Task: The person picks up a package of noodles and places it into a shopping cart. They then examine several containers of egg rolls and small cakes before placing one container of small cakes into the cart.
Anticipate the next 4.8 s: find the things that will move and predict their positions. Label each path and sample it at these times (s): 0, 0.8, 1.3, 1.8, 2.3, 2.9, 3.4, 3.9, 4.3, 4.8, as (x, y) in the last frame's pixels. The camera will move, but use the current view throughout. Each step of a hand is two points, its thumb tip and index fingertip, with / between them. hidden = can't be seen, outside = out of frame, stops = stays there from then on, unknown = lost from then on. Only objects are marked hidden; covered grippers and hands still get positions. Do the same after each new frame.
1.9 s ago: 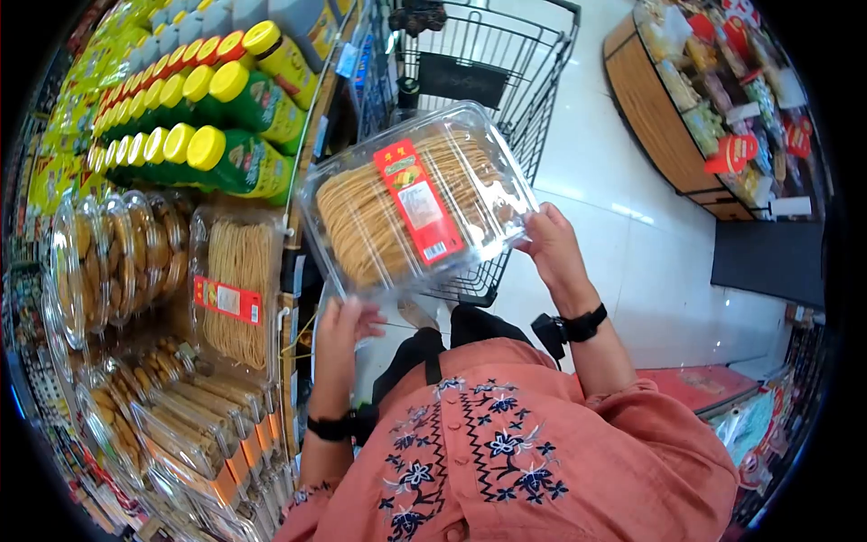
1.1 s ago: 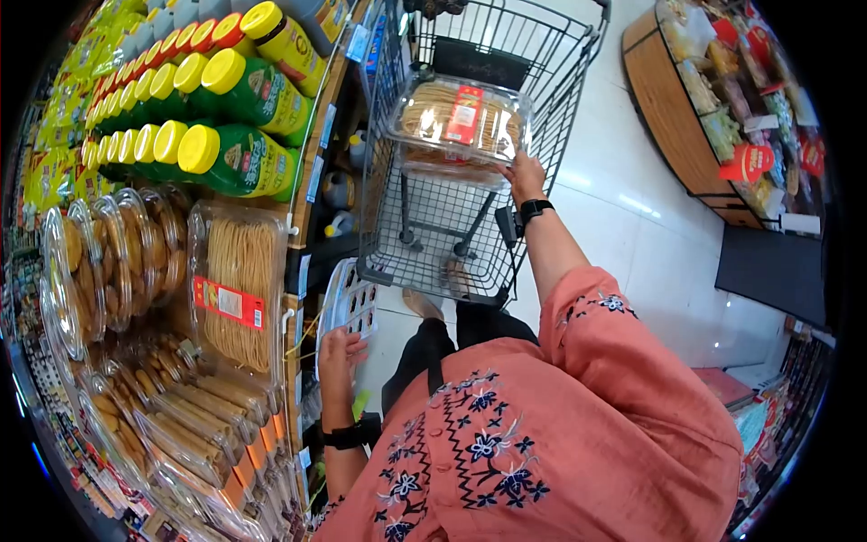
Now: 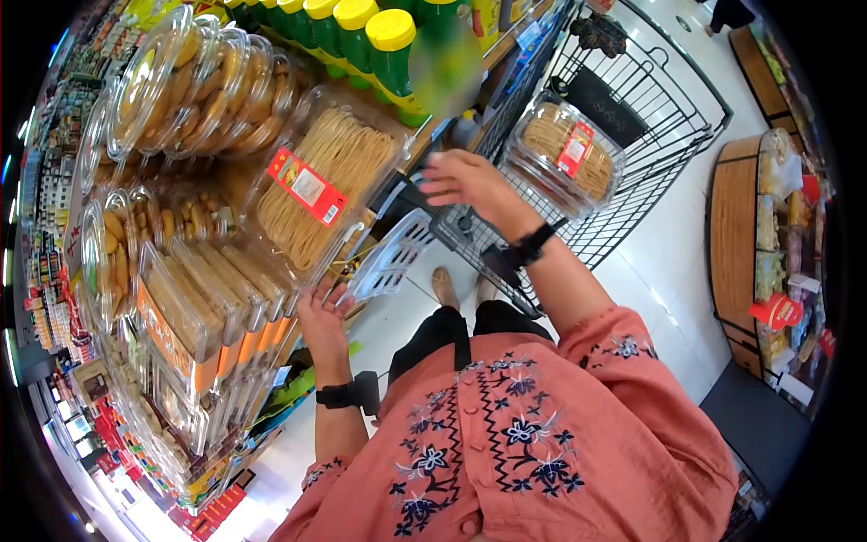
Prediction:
clear noodle box with red label: (318, 184) (315, 178) (466, 202) (581, 146) (583, 141) stops
left hand: (304, 290)/(317, 284) (316, 290)/(325, 283) (406, 302)/(410, 307) (446, 249)/(449, 253) (400, 267)/(405, 270) (393, 269)/(396, 272) (302, 326)/(309, 311) (169, 408)/(172, 405) (168, 386)/(177, 387) (156, 402)/(160, 399)
right hand: (440, 156)/(430, 165) (389, 172)/(384, 165) (555, 247)/(546, 236) (623, 210)/(615, 201) (603, 190)/(603, 188) (618, 189)/(600, 188) (468, 175)/(454, 190) (186, 295)/(202, 298) (170, 313)/(188, 307) (214, 311)/(219, 295)

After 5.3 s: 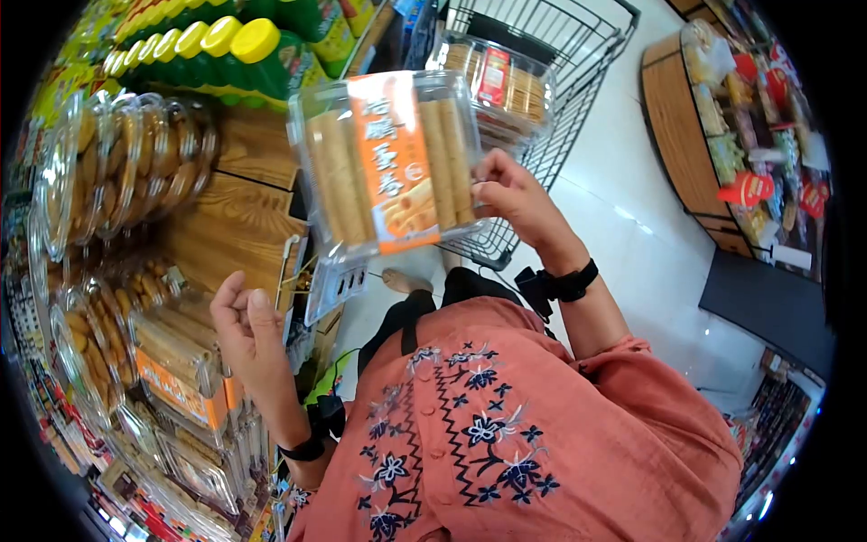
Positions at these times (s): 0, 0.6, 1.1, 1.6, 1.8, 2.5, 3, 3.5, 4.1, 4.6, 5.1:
egg roll box with orange label: (390, 163) (444, 176) (431, 177) (378, 210) (378, 210) (378, 210) (378, 210) hidden hidden hidden hidden
egg roll box with orange label: (176, 373) (176, 373) (176, 373) (176, 373) (176, 373) (176, 382) (196, 326) (414, 171) (439, 175) (424, 177) (424, 177)
left hand: (253, 292)/(241, 276) (309, 281)/(302, 274) (302, 300)/(297, 294) (203, 398)/(198, 388) (190, 444)/(183, 439) (217, 459)/(212, 452) (214, 445)/(206, 428) (226, 356)/(223, 340) (239, 371)/(235, 359) (232, 401)/(227, 393) (247, 433)/(244, 428)
right hand: (475, 187)/(483, 180) (474, 197)/(479, 195) (450, 205)/(455, 199) (376, 156)/(369, 164) (209, 285)/(218, 288) (185, 366)/(193, 354) (259, 297)/(274, 282) (483, 195)/(491, 198) (469, 195)/(473, 200) (459, 198)/(458, 199) (197, 324)/(209, 319)

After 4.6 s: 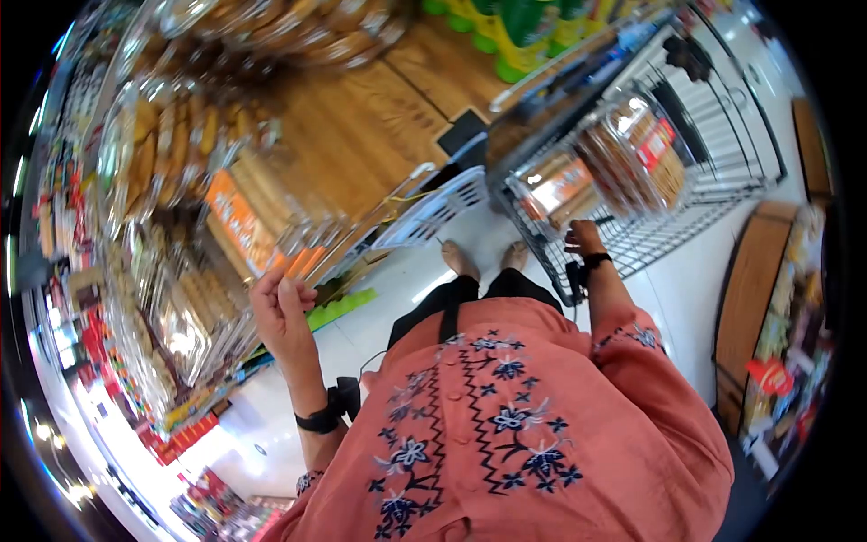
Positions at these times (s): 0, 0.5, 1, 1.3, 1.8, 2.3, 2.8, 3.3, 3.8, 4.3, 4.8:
egg roll box with orange label: (252, 221) (252, 221) (245, 225) (348, 167) (581, 186) (564, 188) (550, 193) (550, 193) (550, 193) hidden hidden
egg roll box with orange label: hidden hidden hidden (268, 218) (268, 218) (268, 218) (268, 218) (266, 222) (291, 213) (558, 179) (587, 195)
left hand: (285, 283)/(282, 271) (265, 319)/(260, 311) (240, 320)/(241, 304) (277, 288)/(279, 263) (349, 235)/(352, 217) (343, 254)/(343, 239) (279, 296)/(280, 294) (263, 300)/(268, 294) (271, 289)/(277, 275) (281, 266)/(291, 272) (290, 282)/(298, 280)
right hand: (569, 224)/(566, 224) (299, 184)/(311, 187) (283, 206)/(294, 199) (436, 186)/(447, 183) (607, 229)/(610, 232) (577, 223)/(580, 225) (509, 161)/(505, 165) (299, 201)/(315, 192) (332, 186)/(349, 190) (611, 219)/(607, 223) (604, 231)/(602, 234)

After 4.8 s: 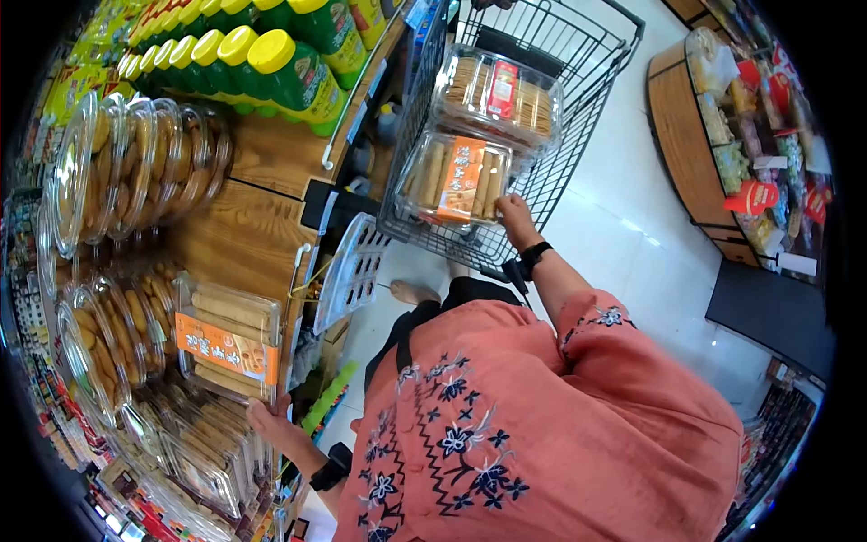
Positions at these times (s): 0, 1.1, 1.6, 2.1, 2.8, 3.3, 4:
egg roll box with orange label: (228, 346) (450, 165) (454, 167) (454, 159) stops
left hand: (252, 400)/(260, 394) (411, 182)/(405, 191) (406, 187)/(394, 174) (322, 330)/(306, 318) (256, 515)/(254, 504) (233, 520)/(238, 514) (230, 519)/(235, 515)
right hand: (496, 199)/(497, 202) (494, 181)/(489, 192) (491, 198)/(489, 205) (507, 178)/(506, 182) (214, 432)/(222, 428) (195, 472)/(202, 460) (194, 470)/(200, 459)

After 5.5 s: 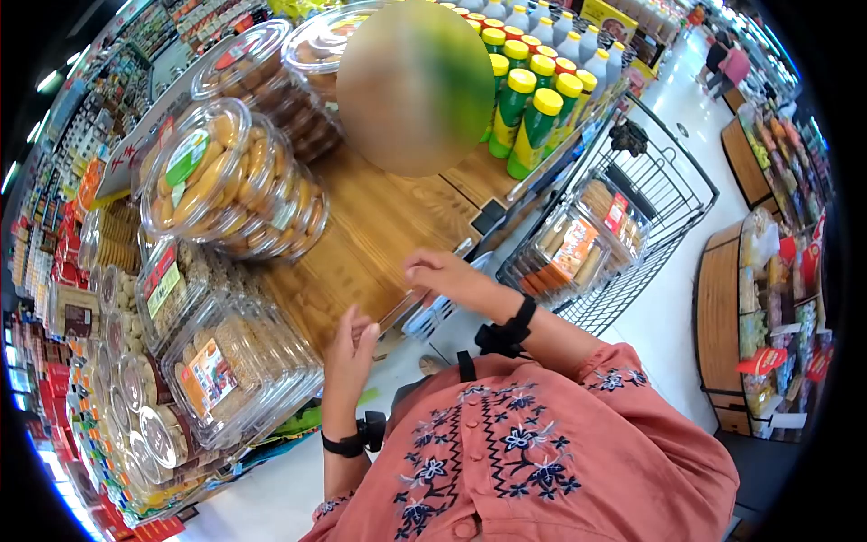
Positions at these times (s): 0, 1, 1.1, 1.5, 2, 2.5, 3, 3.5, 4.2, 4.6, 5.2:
round cake tub with yellow label: (332, 43) (332, 43) (350, 39) (350, 40) (352, 40) (373, 45) (392, 42) (467, 99) (474, 159) (476, 177) (572, 257)
round cake tub with yellow label: hidden hidden hidden hidden hidden hidden hidden (369, 49) (378, 54) (426, 81) (596, 194)
left hand: (374, 328)/(357, 306) (354, 92)/(355, 102) (329, 62)/(337, 76) (317, 51)/(325, 67) (321, 58)/(325, 68) (336, 69)/(339, 80) (308, 70)/(323, 86) (318, 72)/(324, 90) (324, 68)/(332, 74) (350, 115)/(352, 100) (544, 159)/(546, 160)
right hand: (409, 273)/(404, 273) (553, 241)/(540, 239) (556, 237)/(543, 237) (549, 226)/(538, 228) (526, 210)/(515, 213) (468, 66)/(445, 77) (465, 55)/(446, 62) (540, 125)/(521, 127) (542, 183)/(523, 182) (536, 205)/(519, 205) (626, 258)/(613, 253)

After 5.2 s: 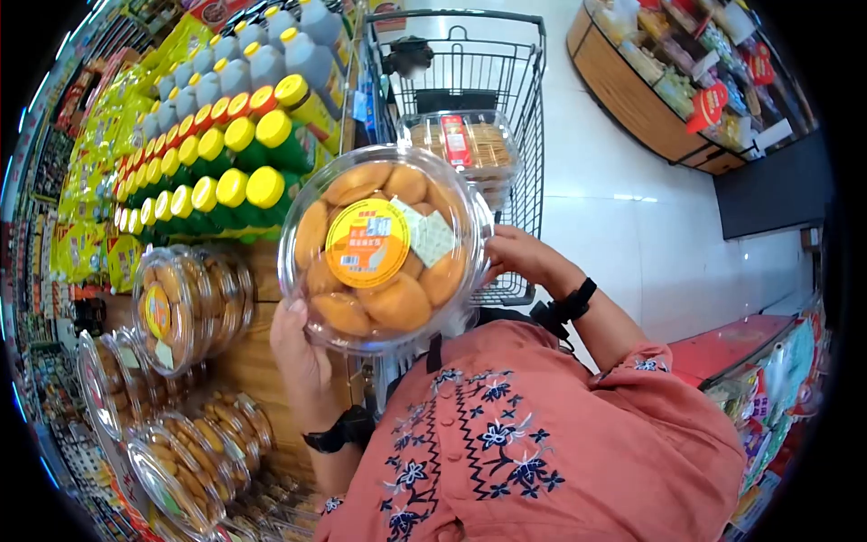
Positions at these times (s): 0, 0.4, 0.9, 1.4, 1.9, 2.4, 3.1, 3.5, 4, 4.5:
round cake tub with yellow label: (427, 305) (431, 214) (434, 147) (433, 147) (435, 147) (431, 142) (431, 142) (431, 142) (431, 142) hidden
round cake tub with yellow label: (383, 248) (431, 132) (430, 102) stops
round cake tub with yellow label: (163, 312) (163, 312) (163, 312) (163, 312) (163, 312) (163, 312) (163, 312) (165, 310) (155, 320) (252, 120)
left hand: (296, 302)/(306, 282) (373, 163)/(379, 164) (398, 121)/(400, 127) (400, 123)/(402, 128) (403, 126)/(403, 139) (393, 147)/(396, 155) (178, 383)/(189, 375) (166, 368)/(176, 367) (171, 392)/(177, 390) (174, 347)/(186, 329)
right hand: (483, 244)/(468, 245) (478, 151)/(469, 158) (457, 131)/(449, 139) (453, 133)/(448, 140) (458, 138)/(453, 148) (470, 146)/(463, 156) (292, 280)/(295, 289) (182, 300)/(197, 298) (177, 316)/(185, 314) (345, 141)/(329, 145)

